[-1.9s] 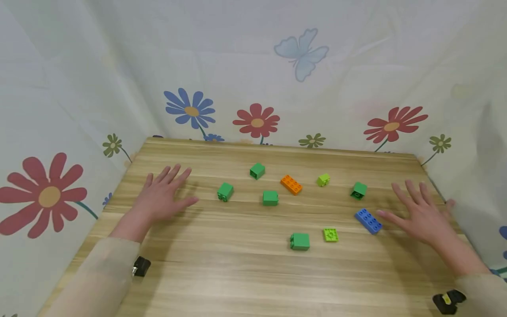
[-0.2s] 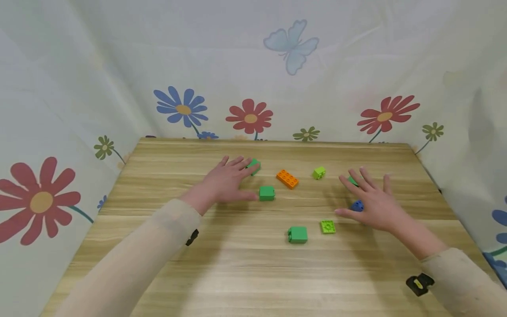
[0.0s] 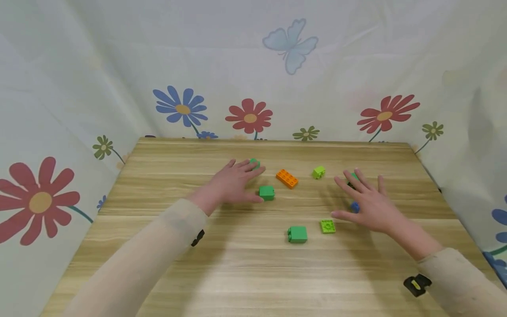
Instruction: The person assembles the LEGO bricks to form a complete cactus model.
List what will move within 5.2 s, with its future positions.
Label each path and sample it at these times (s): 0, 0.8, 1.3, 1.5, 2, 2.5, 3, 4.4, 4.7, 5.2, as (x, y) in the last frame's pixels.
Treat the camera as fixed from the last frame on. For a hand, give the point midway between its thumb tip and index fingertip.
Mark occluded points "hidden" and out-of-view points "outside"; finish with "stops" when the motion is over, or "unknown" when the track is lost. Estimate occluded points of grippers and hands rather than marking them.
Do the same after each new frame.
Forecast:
left hand: (259, 183) (267, 191) (268, 193) (268, 192) (269, 192) (270, 192) (271, 193) (261, 197) stops

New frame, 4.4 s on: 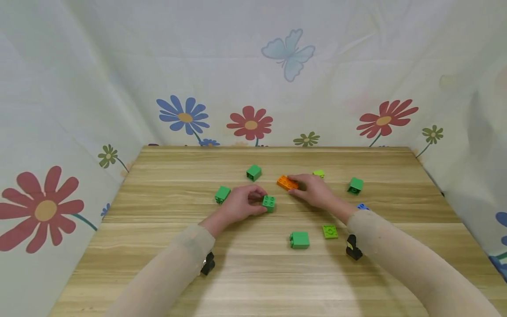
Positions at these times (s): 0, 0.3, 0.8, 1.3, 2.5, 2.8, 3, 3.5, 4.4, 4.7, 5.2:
tall green square brick: (269, 203) (269, 204) (270, 204) (279, 204) (296, 202) (296, 202) (296, 203) (295, 204) stops
long orange brick: (288, 183) (288, 183) (288, 183) (293, 181) (312, 185) (309, 190) (306, 193) (303, 195) stops
left hand: (262, 202) (263, 199) (265, 202) (274, 202) (290, 201) stops

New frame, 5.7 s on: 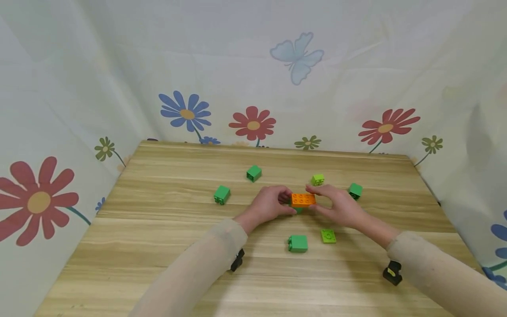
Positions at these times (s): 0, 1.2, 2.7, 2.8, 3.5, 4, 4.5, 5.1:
small lime green square brick: (318, 180) (318, 180) (321, 192) stops
right hand: (302, 196) (317, 177) (315, 187) (315, 187) (316, 183) (318, 187) (316, 187) (314, 190)

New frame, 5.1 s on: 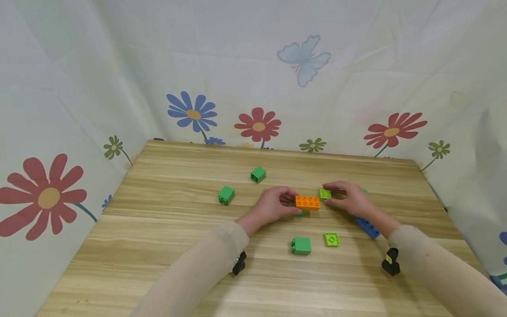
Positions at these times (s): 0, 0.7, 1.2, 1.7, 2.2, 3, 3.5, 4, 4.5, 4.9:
small lime green square brick: (325, 194) (325, 187) (312, 189) (306, 194) (304, 197) stops
right hand: (318, 192) (318, 187) (306, 189) (301, 194) (298, 197) (296, 201) (297, 200) (311, 195) (329, 202) (342, 208)

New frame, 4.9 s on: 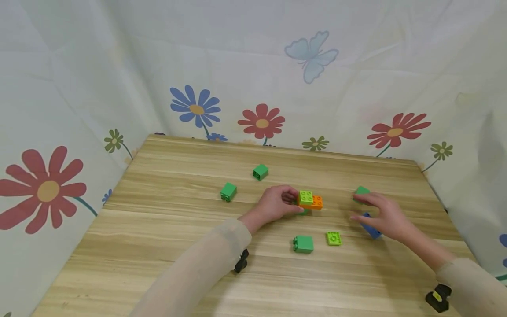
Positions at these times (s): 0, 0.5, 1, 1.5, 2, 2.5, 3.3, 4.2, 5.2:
long blue brick: (372, 227) (372, 227) (372, 227) (371, 223) (370, 220) (370, 220) (351, 200) (314, 189) (305, 193)
right hand: (346, 207) (357, 216) (365, 223) (368, 225) (368, 222) (368, 221) (350, 202) (314, 190) (304, 193)

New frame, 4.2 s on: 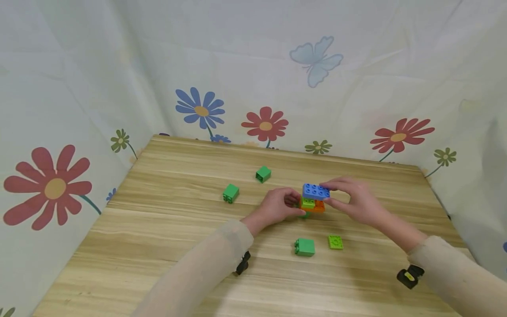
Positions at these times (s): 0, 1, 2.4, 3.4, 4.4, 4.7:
long blue brick: (316, 191) (307, 196) stops
right hand: (316, 193) (307, 196) stops

